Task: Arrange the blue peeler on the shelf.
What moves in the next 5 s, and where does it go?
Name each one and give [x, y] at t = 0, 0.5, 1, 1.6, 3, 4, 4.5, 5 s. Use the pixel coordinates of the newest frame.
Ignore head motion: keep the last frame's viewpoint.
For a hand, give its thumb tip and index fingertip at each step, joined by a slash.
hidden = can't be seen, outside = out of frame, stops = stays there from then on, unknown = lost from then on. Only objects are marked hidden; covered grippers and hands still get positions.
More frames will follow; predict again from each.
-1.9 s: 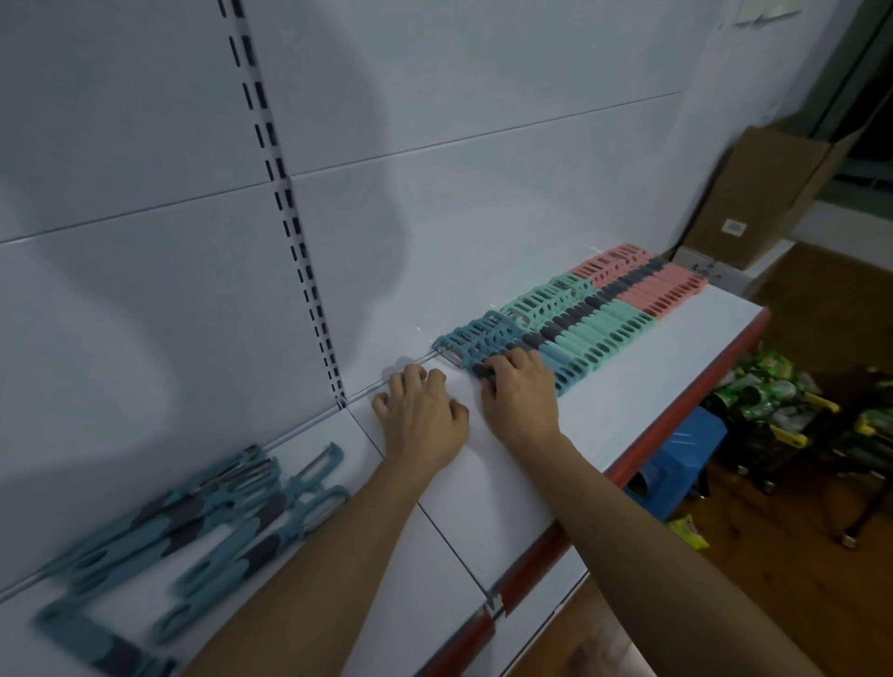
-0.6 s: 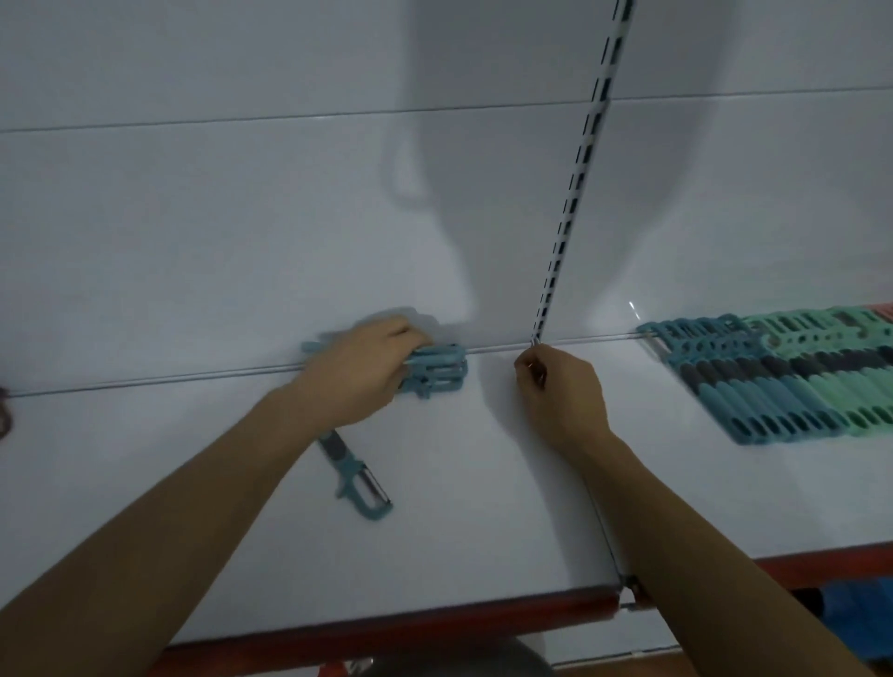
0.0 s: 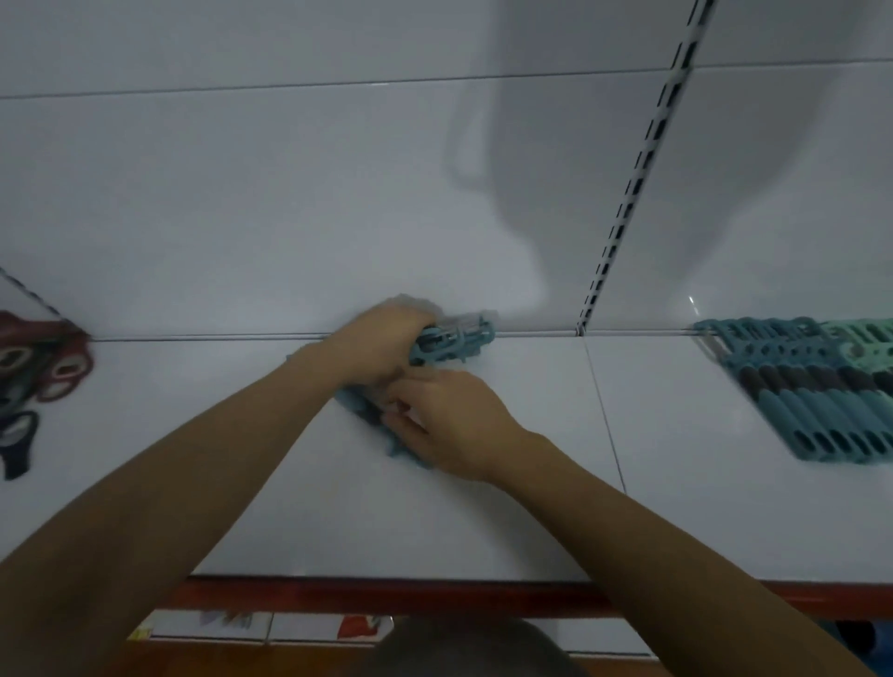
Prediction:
bunch of blue peelers: [426, 343] [461, 254] [592, 250] [620, 268] [635, 306] [655, 320] [657, 283] [617, 282]
blue peeler: [380, 423] [470, 386] [610, 359] [694, 318] [749, 370] hidden hidden hidden
blue peeler: hidden hidden hidden hidden hidden hidden [750, 347] [725, 375]
left hand: [422, 369]/[425, 348] [483, 282]/[474, 254] [613, 277]/[602, 259] [647, 296]/[615, 234] [652, 324]/[626, 238] [674, 337]/[645, 287] [668, 312]/[668, 291] [635, 303]/[639, 285]
right hand: [392, 414]/[393, 407] [479, 408]/[478, 378] [638, 382]/[616, 359] [682, 344]/[678, 353] [749, 385]/[751, 386] [640, 351]/[677, 335] [739, 365]/[726, 358] [729, 383]/[728, 373]

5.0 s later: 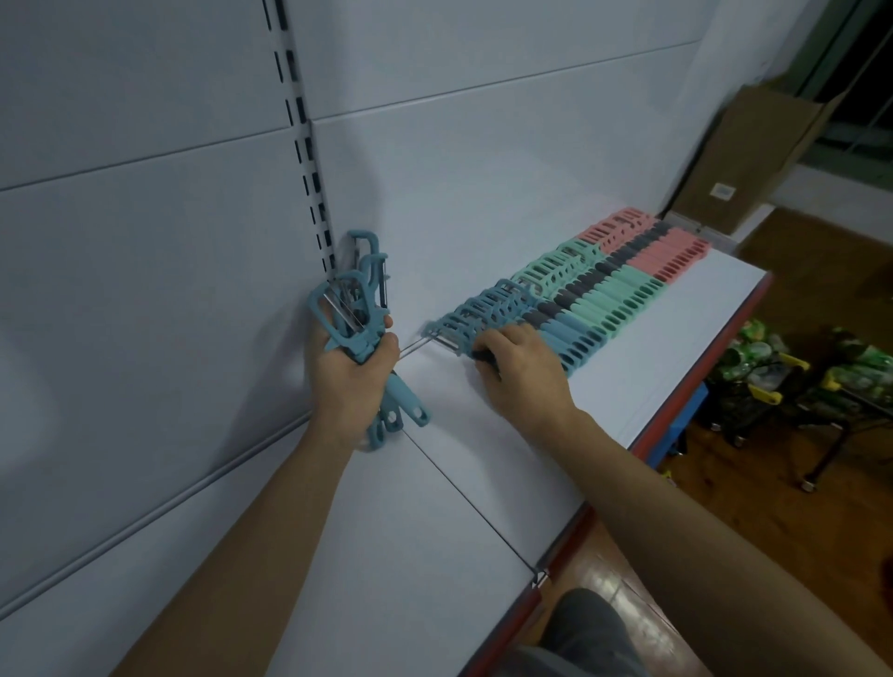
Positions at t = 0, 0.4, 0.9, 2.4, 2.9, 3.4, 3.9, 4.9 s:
bunch of blue peelers: [363, 332] [364, 333] [385, 345] [373, 323] [381, 323] [394, 330] [383, 318] [393, 320]
blue peeler: hidden hidden hidden hidden hidden [442, 330] [474, 336] [466, 372]
left hand: [388, 337]/[382, 319] [387, 342]/[380, 321] [411, 338]/[405, 327] [395, 349]/[394, 338] [400, 354]/[398, 348] [421, 360]/[426, 348] [398, 348]/[383, 343] [413, 353]/[404, 344]
right hand: [489, 359]/[484, 352] [490, 355]/[484, 354] [412, 381]/[431, 362] [480, 370]/[470, 355] [485, 374]/[476, 358] [437, 334]/[430, 339] [485, 357]/[484, 324] [464, 375]/[465, 368]

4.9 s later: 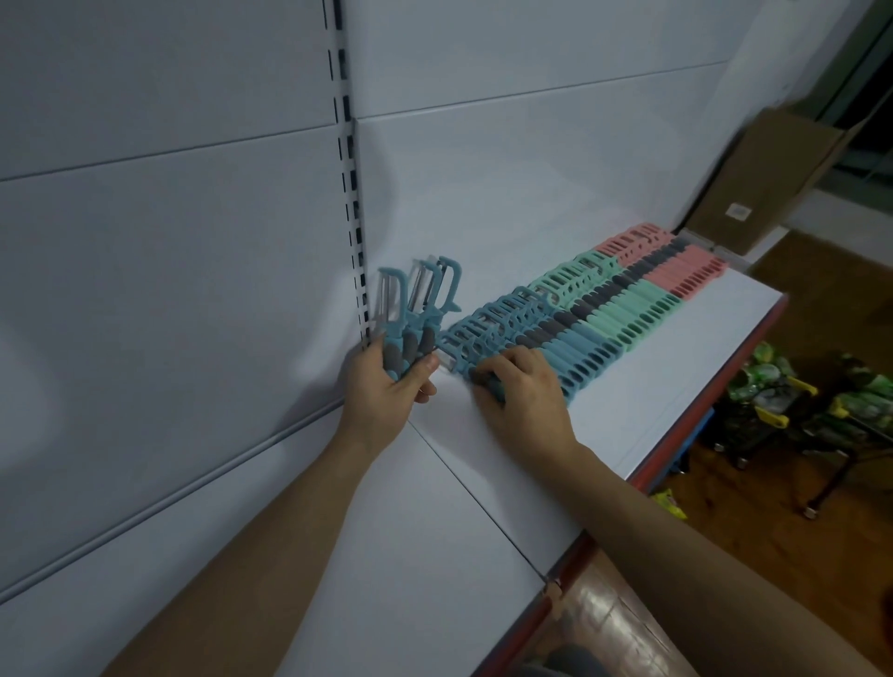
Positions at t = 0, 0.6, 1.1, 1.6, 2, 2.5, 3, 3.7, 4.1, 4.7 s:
bunch of blue peelers: [414, 321] [400, 319] [396, 320] [400, 321] [417, 324] hidden hidden hidden hidden hidden
blue peeler: hidden [508, 322] [476, 368] [475, 382] [476, 384] hidden hidden hidden hidden hidden
blue peeler: hidden hidden hidden hidden hidden [469, 345] [464, 355] [459, 386] [462, 388] hidden
blue peeler: hidden hidden hidden hidden hidden [424, 347] [396, 330] [396, 330] [398, 330] [421, 349]
left hand: [432, 354]/[424, 345] [414, 340]/[426, 334] [414, 335]/[424, 336] [410, 339]/[416, 329] [422, 345]/[422, 344] [441, 362]/[440, 348] [385, 341]/[413, 325] [387, 340]/[415, 327] [387, 342]/[416, 328] [420, 349]/[432, 338]
right hand: [480, 379]/[481, 373] [519, 328]/[500, 344] [485, 383]/[485, 365] [476, 386]/[474, 380] [473, 387]/[474, 379] [474, 349]/[466, 359] [473, 373]/[474, 344] [461, 394]/[457, 386] [464, 395]/[463, 387] [448, 385]/[457, 367]

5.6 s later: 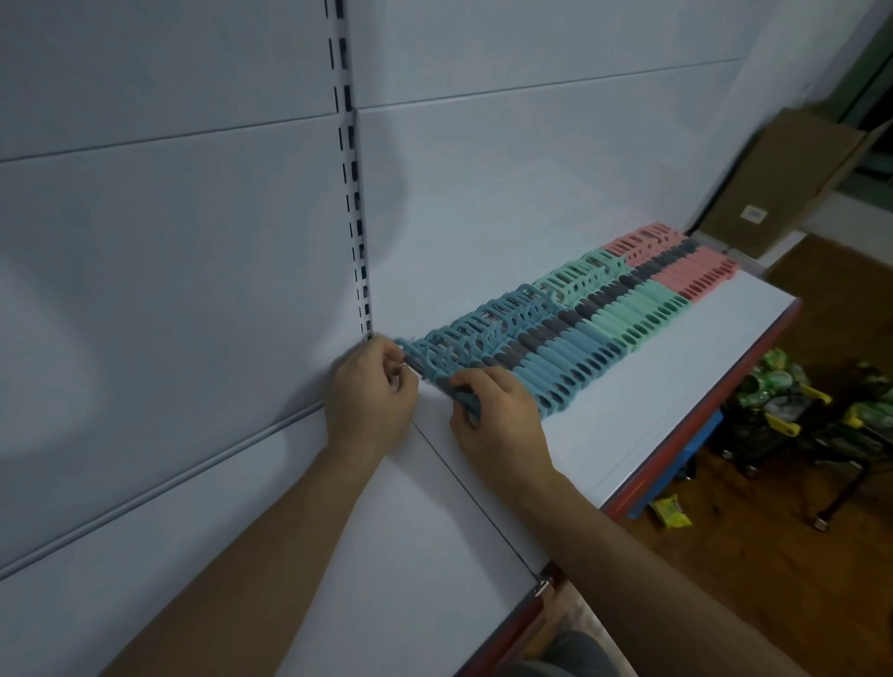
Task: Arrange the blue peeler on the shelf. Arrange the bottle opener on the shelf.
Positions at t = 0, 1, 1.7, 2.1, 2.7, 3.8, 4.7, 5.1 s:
left hand: [400, 369]/[400, 364] [413, 392]/[408, 359] [402, 415]/[405, 398] [265, 565]/[243, 511] unknown
right hand: [466, 405]/[455, 381] [461, 410]/[455, 393] [461, 418]/[457, 395] [432, 456]/[407, 426] outside unknown

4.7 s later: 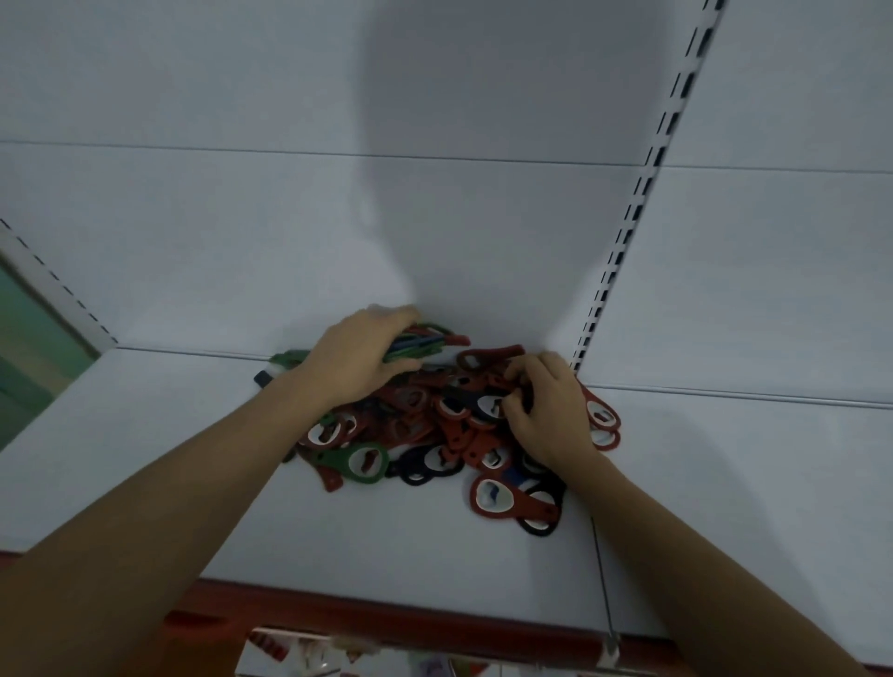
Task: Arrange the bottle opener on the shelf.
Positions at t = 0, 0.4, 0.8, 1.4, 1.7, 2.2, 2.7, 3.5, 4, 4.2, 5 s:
bunch of bottle openers: [412, 342] [422, 324] [482, 276] outside outside outside outside outside outside outside outside
red bottle opener: hidden hidden [514, 294] outside outside outside outside outside outside outside hidden
green bottle opener: hidden hidden hidden [753, 433] outside outside outside outside stops
blue bottle opener: hidden hidden [469, 255] outside outside outside outside outside outside outside outside
left hand: [425, 364]/[427, 325] [422, 345]/[418, 306] [495, 303]/[488, 291] outside/[871, 383] outside outside outside outside outside outside outside
right hand: [515, 393]/[512, 382] [514, 392]/[511, 381] [524, 383]/[521, 362] outside outside outside outside outside outside outside outside

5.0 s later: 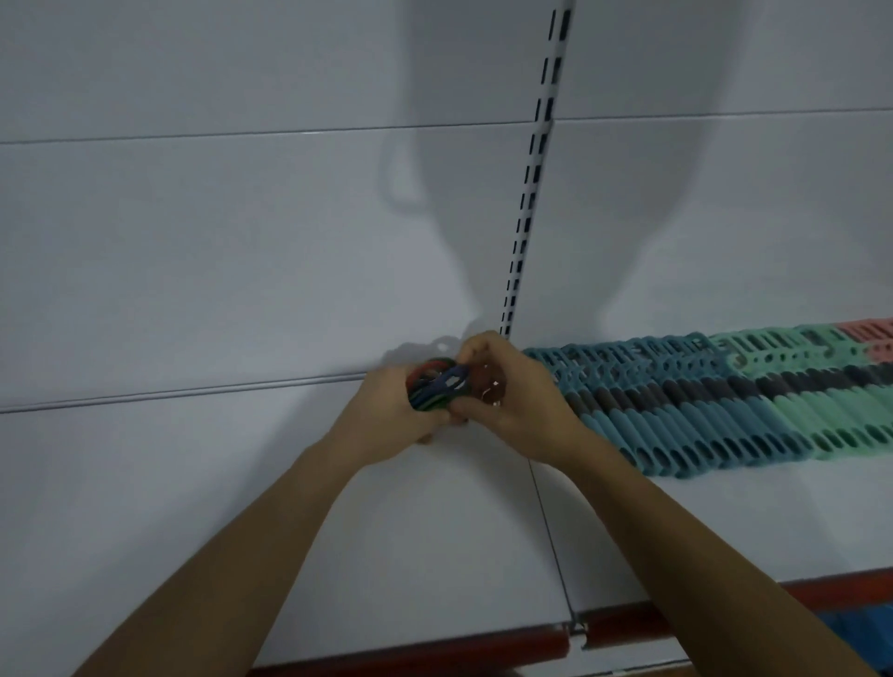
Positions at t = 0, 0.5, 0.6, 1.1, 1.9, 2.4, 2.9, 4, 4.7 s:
bunch of bottle openers: [435, 385] [354, 377] [361, 387] [407, 411] [399, 405] [362, 393] [311, 410] [376, 410] [353, 398]
blue bottle opener: [444, 385] [424, 366] [413, 387] [429, 396] stops
left hand: [459, 416]/[457, 394] [372, 393]/[372, 375] [387, 400]/[384, 379] [422, 424]/[419, 393] [404, 427]/[415, 386] [396, 405]/[396, 398] [350, 393]/[337, 334] [405, 429]/[399, 389] [369, 386]/[378, 348]
right hand: [457, 401]/[461, 368] [429, 371]/[432, 370] [417, 410]/[414, 398] [486, 398]/[472, 380] [487, 396]/[474, 375] [424, 364]/[423, 355] [383, 437]/[385, 421] [473, 412]/[469, 387] [478, 411]/[468, 378]

